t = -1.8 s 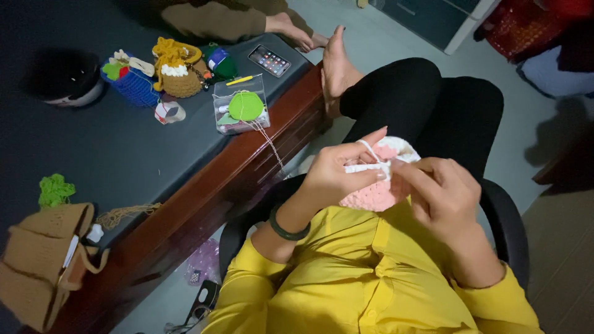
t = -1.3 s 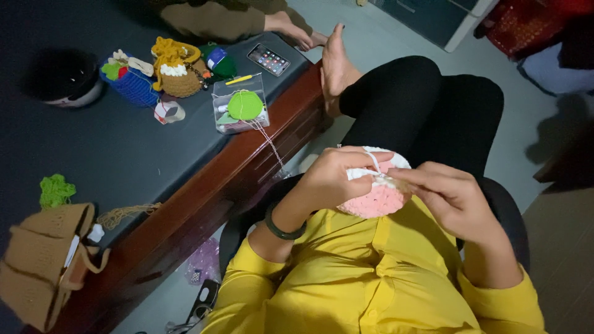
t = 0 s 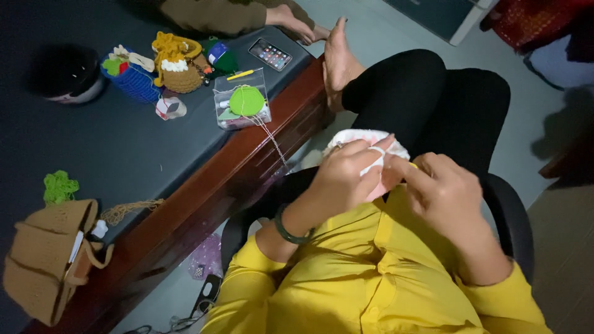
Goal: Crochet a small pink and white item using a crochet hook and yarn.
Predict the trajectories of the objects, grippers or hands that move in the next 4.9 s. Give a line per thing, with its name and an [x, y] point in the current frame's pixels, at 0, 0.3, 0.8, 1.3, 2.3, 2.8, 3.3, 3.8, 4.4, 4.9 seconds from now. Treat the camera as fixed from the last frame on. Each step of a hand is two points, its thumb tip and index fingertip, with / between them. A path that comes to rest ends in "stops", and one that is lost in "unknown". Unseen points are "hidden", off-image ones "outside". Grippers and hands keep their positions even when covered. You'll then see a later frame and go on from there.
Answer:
pink and white crochet piece: [369, 160] [380, 156] [377, 181] [376, 202] [384, 184] [376, 191] [373, 202] [366, 154] [379, 178] [375, 206]
yellow-handled crochet hook: [411, 165] [402, 163] [403, 174] [396, 172] [403, 159] [405, 163] [412, 176] [403, 168] [408, 165] [417, 187]
left hand: [378, 169]/[382, 164] [389, 169]/[390, 154] [370, 183]/[388, 170] [385, 190]/[366, 190] [398, 167]/[397, 153] [383, 170]/[383, 139] [363, 175]/[357, 179] [388, 165]/[393, 172] [380, 170]/[393, 151] [368, 192]/[378, 191]
right hand: [413, 174]/[397, 166] [405, 166]/[402, 153] [429, 181]/[391, 168] [409, 182]/[385, 174] [407, 162]/[405, 144] [412, 166]/[405, 164] [418, 177]/[409, 175] [409, 174]/[398, 157] [427, 168]/[408, 165] [424, 190]/[413, 184]

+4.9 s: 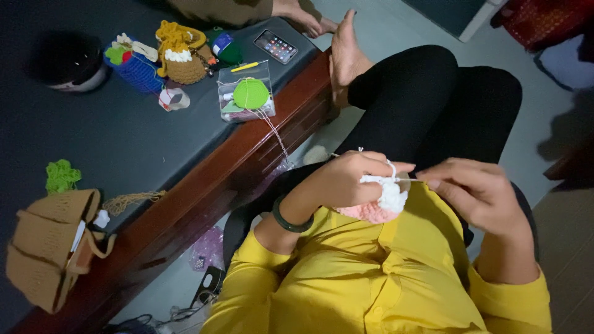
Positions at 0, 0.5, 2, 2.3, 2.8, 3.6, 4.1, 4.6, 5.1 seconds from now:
pink and white crochet piece: [379, 199] [375, 135] [366, 143] [386, 177] [382, 190] [387, 182] [389, 191] [385, 142] [383, 210]
yellow-handled crochet hook: [422, 181] [410, 163] [416, 159] [413, 152] [420, 170] [429, 163] [412, 165] [412, 162] [430, 181]
left hand: [372, 185]/[382, 184] [405, 160]/[412, 138] [399, 164]/[410, 154] [384, 154]/[396, 153] [377, 167]/[404, 141] [389, 167]/[401, 154] [390, 175]/[379, 179] [407, 162]/[413, 127] [384, 192]/[387, 185]
right hand: [430, 184]/[419, 178] [414, 169]/[409, 149] [423, 164]/[414, 143] [426, 164]/[411, 149] [435, 166]/[409, 168] [439, 162]/[405, 155] [435, 176]/[404, 161] [418, 171]/[412, 147] [436, 185]/[402, 186]

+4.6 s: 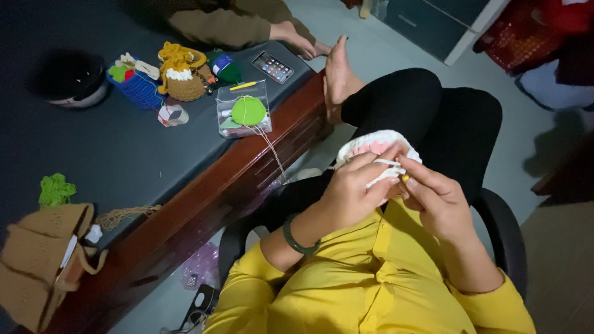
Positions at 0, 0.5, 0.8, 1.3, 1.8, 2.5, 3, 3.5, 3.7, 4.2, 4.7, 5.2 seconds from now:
pink and white crochet piece: [379, 158] [378, 223] [382, 209] [389, 173] [387, 200] [382, 205] [384, 208] [385, 208] [384, 204] [383, 195] [382, 214] [377, 216]
yellow-handled crochet hook: [405, 177] [422, 195] [421, 191] [409, 183] [416, 193] [414, 190] [404, 184] [410, 183] [408, 183] [404, 183] [407, 181] [404, 194]
left hand: [400, 176]/[404, 144] [379, 206]/[382, 199] [386, 193]/[377, 191] [403, 188]/[392, 176] [383, 200]/[384, 199] [379, 193]/[383, 192] [382, 193]/[375, 194] [384, 186]/[383, 188] [385, 187]/[375, 191] [394, 186]/[401, 177] [380, 193]/[376, 187] [371, 194]/[360, 189]
right hand: [410, 186]/[404, 163] [427, 199]/[395, 199] [419, 188]/[417, 197] [416, 187]/[402, 184] [430, 204]/[405, 196] [432, 196]/[401, 192] [423, 195]/[398, 182] [408, 189]/[399, 173] [409, 190]/[397, 178] [404, 185]/[395, 162] [404, 185]/[404, 182] [409, 200]/[391, 181]

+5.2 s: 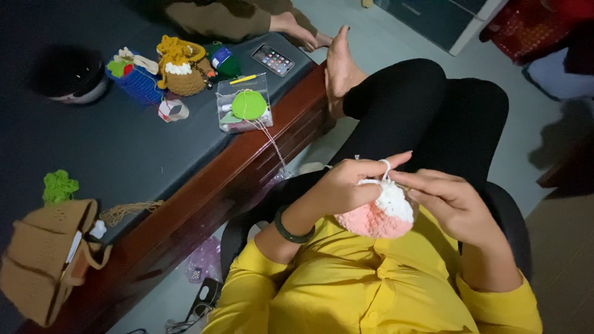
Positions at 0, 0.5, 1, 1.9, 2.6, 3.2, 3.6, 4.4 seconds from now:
pink and white crochet piece: [379, 211] [378, 160] [378, 199] [371, 163] [384, 183] [387, 173] [385, 172] [384, 164]
yellow-handled crochet hook: [407, 188] [401, 169] [410, 172] [408, 177] [415, 160] [410, 165] [411, 160] [414, 172]
left hand: [372, 189]/[360, 184] [392, 167]/[397, 159] [377, 187]/[363, 186] [391, 180]/[393, 168] [375, 167]/[383, 163] [386, 164]/[399, 146] [380, 172]/[383, 152] [373, 170]/[374, 171]
right hand: [412, 194]/[393, 176] [402, 174]/[399, 158] [425, 175]/[413, 174] [413, 183]/[398, 169] [424, 174]/[413, 157] [411, 171]/[399, 153] [413, 168]/[404, 148] [423, 172]/[399, 169]

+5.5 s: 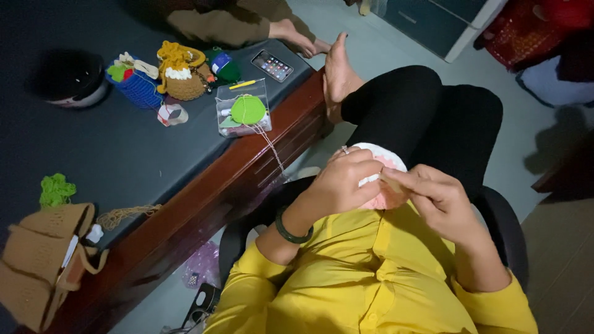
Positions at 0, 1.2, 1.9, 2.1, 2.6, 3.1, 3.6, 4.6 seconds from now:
pink and white crochet piece: [382, 174] [378, 204] [387, 164] [377, 171] [389, 206] [385, 212] [389, 210] [376, 197]
yellow-handled crochet hook: [397, 180] [417, 186] [403, 177] [415, 175] [417, 181] [409, 188] [404, 184] [405, 172]
left hand: [379, 181]/[384, 174] [374, 193]/[368, 188] [388, 181]/[381, 173] [372, 177]/[380, 169] [383, 190]/[380, 190] [382, 189]/[390, 183] [380, 185]/[395, 160] [381, 175]/[390, 152]
right hand: [412, 189]/[389, 174] [414, 190]/[389, 183] [409, 179]/[398, 172] [428, 174]/[394, 167] [419, 189]/[413, 168] [407, 195]/[393, 174] [405, 188]/[388, 176] [417, 174]/[403, 172]

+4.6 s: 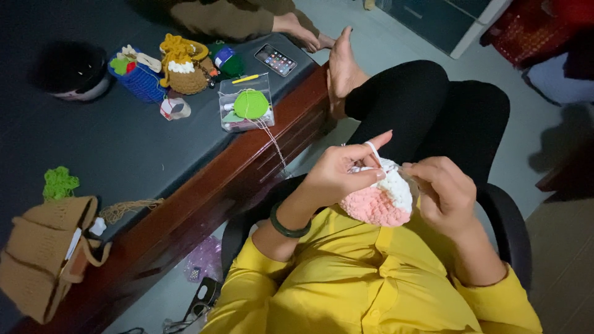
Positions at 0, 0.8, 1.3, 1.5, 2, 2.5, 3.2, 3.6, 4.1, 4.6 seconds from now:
yellow-handled crochet hook: [408, 170] [406, 173] [411, 176] [411, 180] [411, 183] [411, 183] [408, 183] [409, 182] [412, 185] [411, 186]
left hand: [384, 173]/[394, 150] [381, 184]/[379, 177] [373, 186]/[366, 184] [370, 186]/[370, 188] [372, 189]/[371, 188] [368, 187]/[365, 189] [378, 189]/[378, 180] [371, 197]/[370, 187] [370, 192]/[374, 190] [364, 193]/[358, 190]
right hand: [420, 172]/[406, 170] [412, 180]/[401, 176] [426, 179]/[408, 175] [430, 184]/[411, 180] [419, 185]/[407, 179] [420, 184]/[407, 181] [414, 183]/[401, 179] [420, 184]/[406, 182] [426, 189]/[411, 183] [429, 189]/[408, 182]

